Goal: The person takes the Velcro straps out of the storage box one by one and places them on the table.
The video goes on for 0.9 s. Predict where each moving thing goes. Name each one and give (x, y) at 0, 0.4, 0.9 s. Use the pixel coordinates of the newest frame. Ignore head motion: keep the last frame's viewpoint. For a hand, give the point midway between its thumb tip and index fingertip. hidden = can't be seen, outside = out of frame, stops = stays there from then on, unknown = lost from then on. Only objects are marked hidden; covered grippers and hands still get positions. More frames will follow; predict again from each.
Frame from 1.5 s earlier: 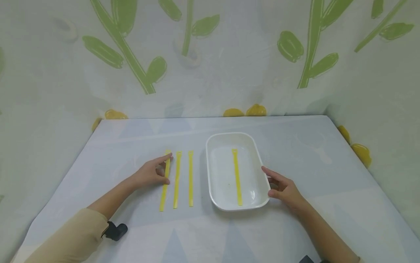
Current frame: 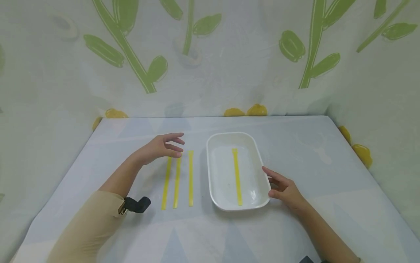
left hand: (181, 145) (197, 136) (222, 137)

